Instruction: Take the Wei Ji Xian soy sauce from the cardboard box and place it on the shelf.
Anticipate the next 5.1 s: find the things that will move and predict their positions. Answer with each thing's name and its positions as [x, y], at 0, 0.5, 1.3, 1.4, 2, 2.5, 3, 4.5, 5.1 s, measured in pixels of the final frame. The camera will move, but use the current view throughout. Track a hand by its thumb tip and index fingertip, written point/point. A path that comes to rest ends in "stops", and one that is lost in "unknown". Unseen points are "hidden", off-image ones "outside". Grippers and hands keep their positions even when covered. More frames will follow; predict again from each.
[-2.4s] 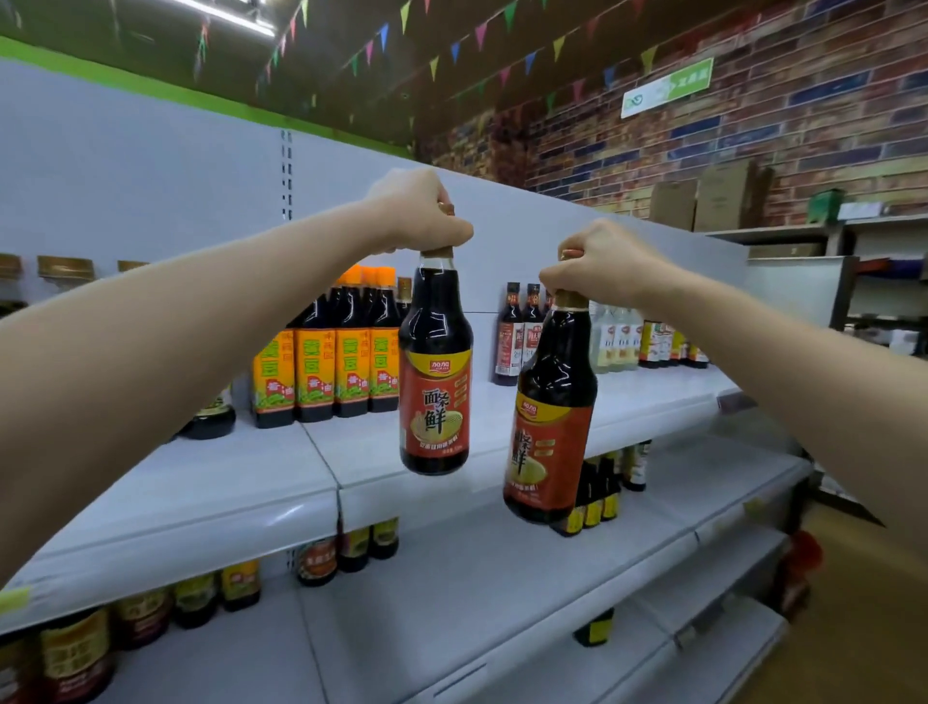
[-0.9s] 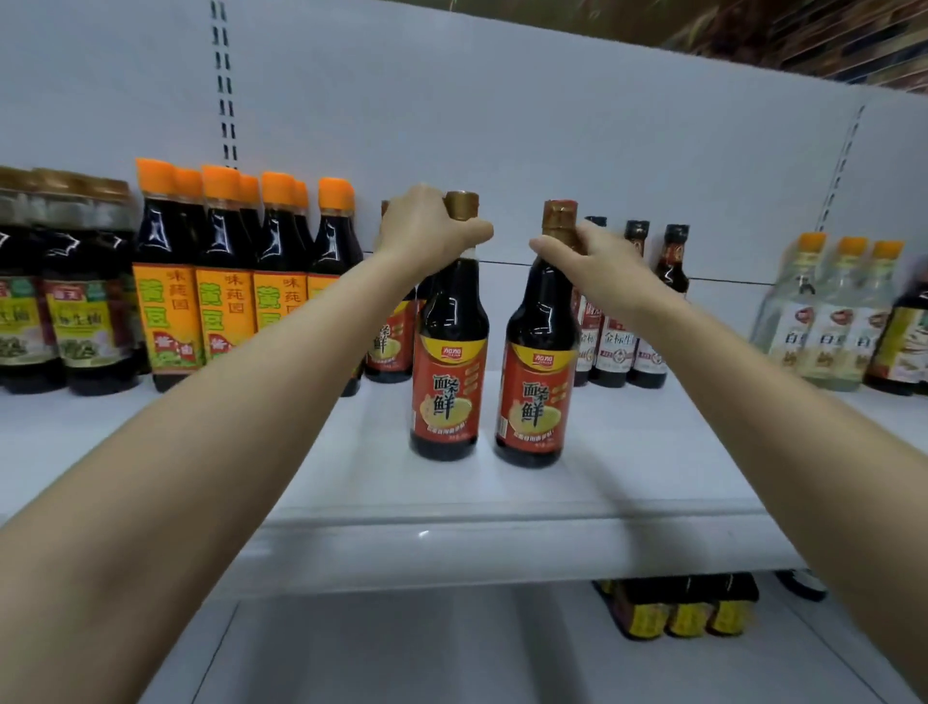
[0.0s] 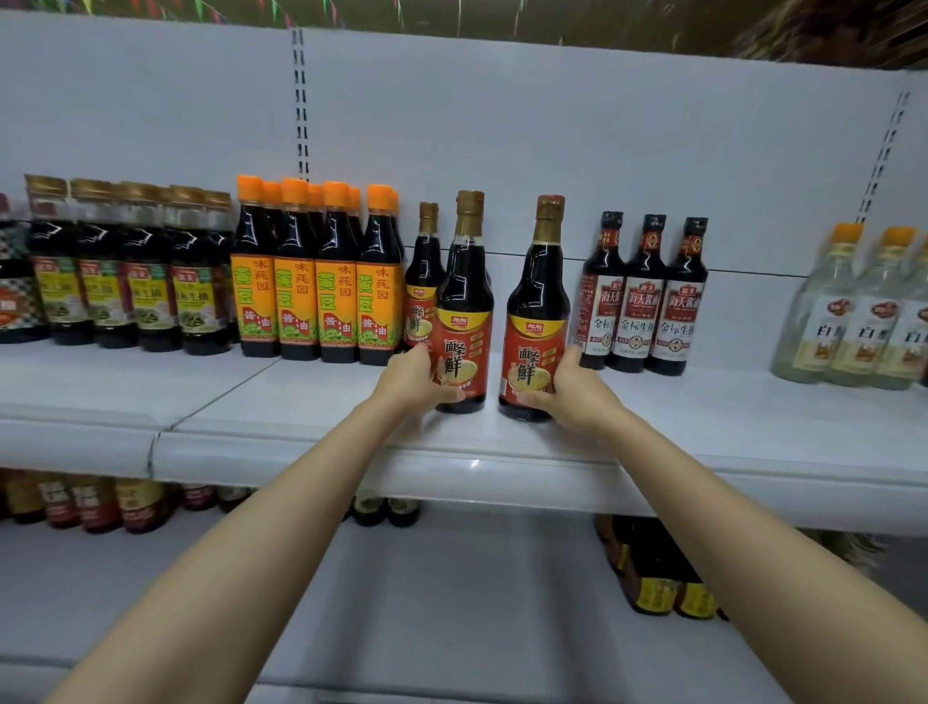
red-label soy sauce bottle: [463, 319] [471, 315] [509, 301] [509, 298] [513, 295] [513, 295] [511, 294] hidden hidden
red-label soy sauce bottle: [535, 325] [529, 318] [556, 304] [555, 302] [556, 299] [555, 298] [554, 297] hidden hidden
left hand: [467, 393]/[442, 358] [480, 389]/[454, 358] [512, 358]/[487, 343] [512, 355]/[487, 341] [515, 346]/[492, 341] [503, 351]/[494, 337] [503, 350]/[493, 347] unknown
right hand: [512, 392]/[551, 358] [511, 382]/[549, 363] [541, 357]/[568, 349] [540, 352]/[567, 349] [543, 346]/[567, 348] [563, 353]/[569, 352] [566, 359]/[568, 358] outside unknown

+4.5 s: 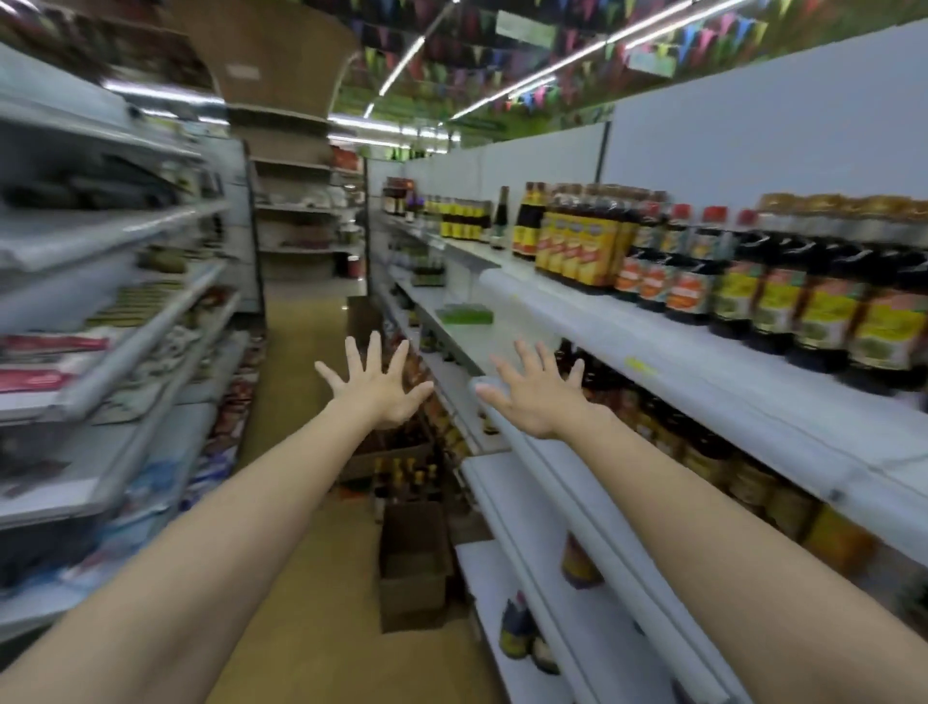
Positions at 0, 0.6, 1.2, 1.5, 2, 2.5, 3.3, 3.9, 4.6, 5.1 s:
red-label soy sauce bottle: hidden hidden hidden hidden hidden [398, 422] [398, 422] [402, 443] [388, 411] [373, 335]
red-label soy sauce bottle: hidden hidden hidden hidden hidden [370, 350] [394, 411] [408, 448] [396, 420] [383, 340]
left hand: [438, 381]/[407, 339] [330, 399]/[303, 378] [324, 364]/[307, 341] [321, 339]/[309, 322] [349, 337]/[350, 324] [367, 338]/[375, 330] [388, 396]/[394, 391] [412, 440]/[416, 435] [402, 401]/[404, 401] [391, 325]/[390, 325]
right hand: [473, 385]/[490, 351] [347, 397]/[354, 377] [327, 359]/[333, 351] [326, 346]/[333, 341] [356, 335]/[366, 333] [375, 341]/[386, 337] [388, 397]/[399, 395] [408, 441]/[416, 443] [402, 408]/[408, 409] [392, 327]/[398, 328]

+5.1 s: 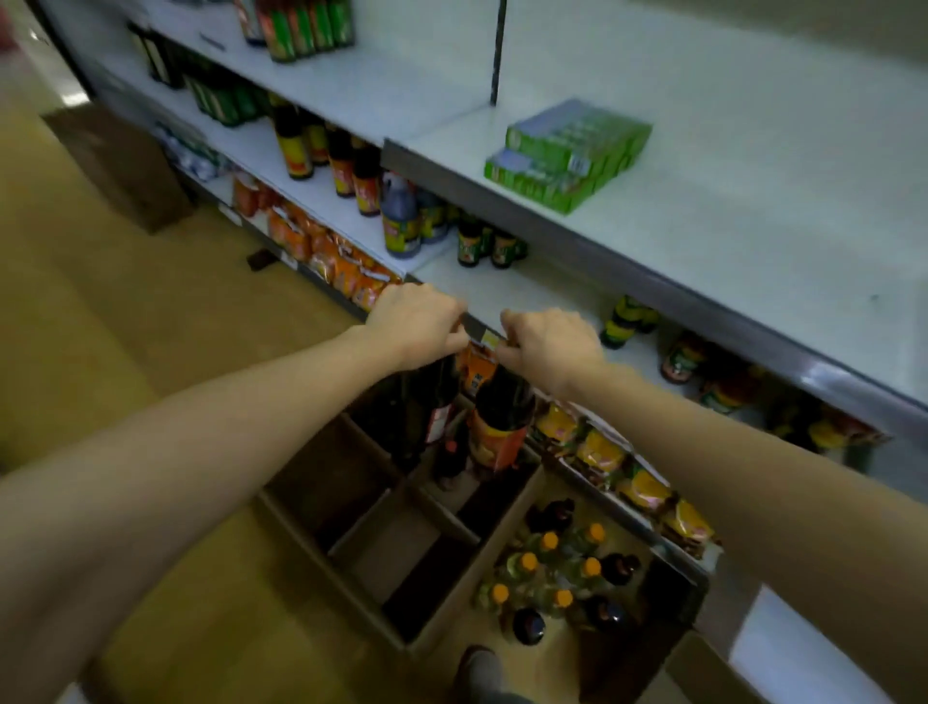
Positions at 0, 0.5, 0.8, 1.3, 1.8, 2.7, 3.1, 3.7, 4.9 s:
red-label soy sauce bottle: [428, 402] outside hidden hidden hidden hidden hidden hidden hidden
red-label soy sauce bottle: [500, 417] outside hidden hidden hidden hidden hidden hidden hidden

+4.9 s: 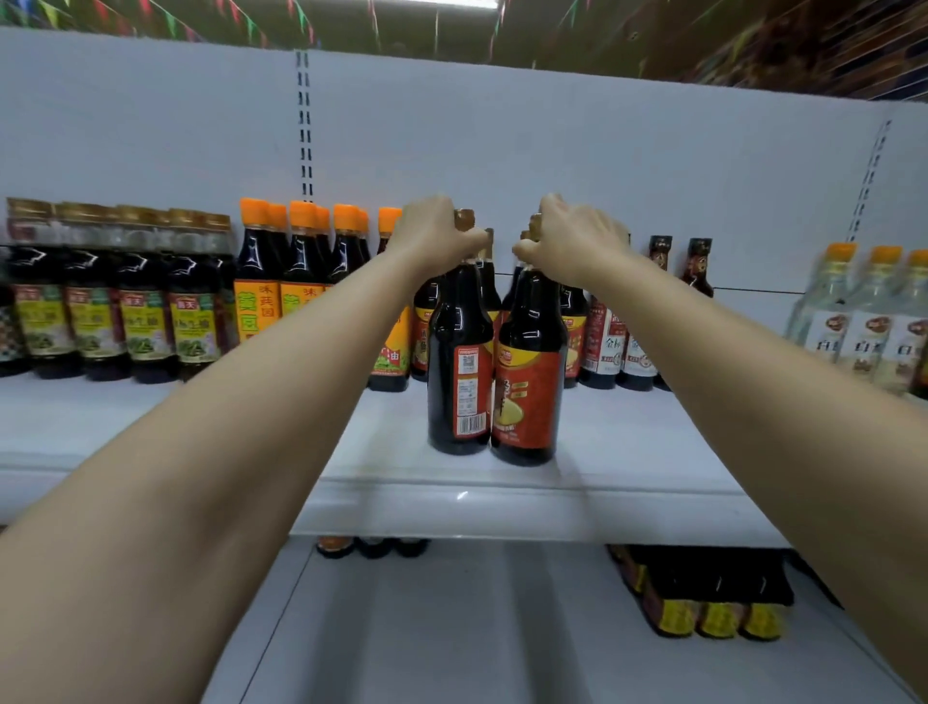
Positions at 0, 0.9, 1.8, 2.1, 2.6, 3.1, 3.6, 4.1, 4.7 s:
red-label soy sauce bottle: [460, 353] [446, 353] [446, 344] [443, 339] [434, 327] [433, 321] stops
red-label soy sauce bottle: [529, 363] [537, 360] [511, 347] [503, 343] [487, 332] [484, 327] stops
left hand: [483, 231]/[457, 241] [479, 328]/[444, 314] [471, 430]/[433, 409] [465, 419]/[423, 408] [449, 396]/[411, 405] [448, 384]/[408, 407] [445, 343]/[418, 274] [429, 346]/[423, 279] [443, 356]/[424, 292]
right hand: [518, 234]/[547, 208] [523, 317]/[561, 302] [485, 426]/[527, 424] [479, 418]/[516, 414] [462, 399]/[496, 386] [461, 389]/[499, 383] [471, 352]/[509, 284] [473, 361]/[503, 293] [467, 358]/[503, 293]

